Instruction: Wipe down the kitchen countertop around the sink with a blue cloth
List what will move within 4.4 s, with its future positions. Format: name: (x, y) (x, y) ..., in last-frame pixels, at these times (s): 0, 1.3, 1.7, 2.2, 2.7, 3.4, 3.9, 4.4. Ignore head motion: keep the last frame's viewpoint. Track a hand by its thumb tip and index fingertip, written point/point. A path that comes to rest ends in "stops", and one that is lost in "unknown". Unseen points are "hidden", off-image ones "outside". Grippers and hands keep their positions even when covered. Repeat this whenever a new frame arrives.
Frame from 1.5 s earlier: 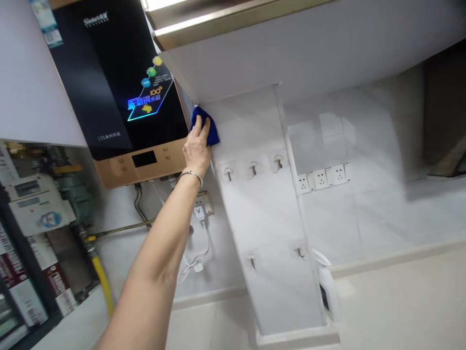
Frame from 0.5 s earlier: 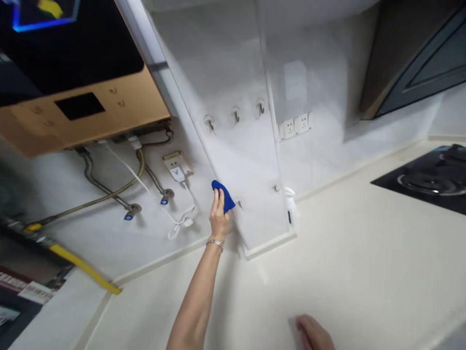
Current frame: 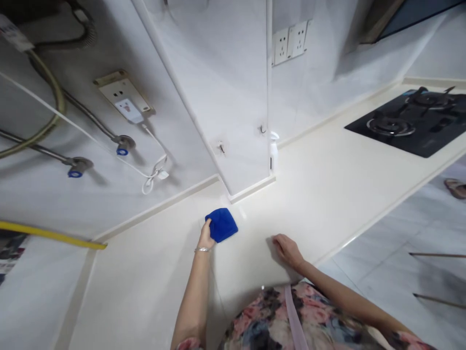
blue cloth: (222, 225) (267, 252) (263, 257) (261, 249) (250, 265) outside outside outside
right hand: (279, 245)/(273, 245) (272, 241)/(272, 230) (267, 242)/(268, 242) (262, 252)/(253, 236) (248, 272)/(238, 254) outside outside outside

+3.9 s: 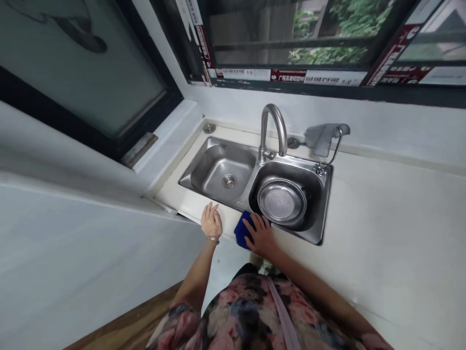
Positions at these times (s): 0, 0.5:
left hand: (217, 210)/(219, 204) (206, 215)/(214, 209)

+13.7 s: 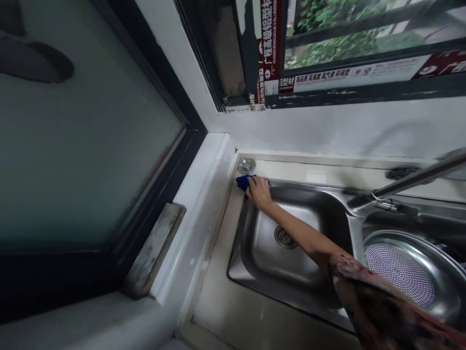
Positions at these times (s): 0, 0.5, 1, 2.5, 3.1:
blue cloth: (248, 183) (233, 209) (219, 281) (263, 312) outside
right hand: (248, 187)/(247, 178) (230, 219)/(227, 205) (219, 301)/(209, 288) (268, 336)/(250, 314) outside

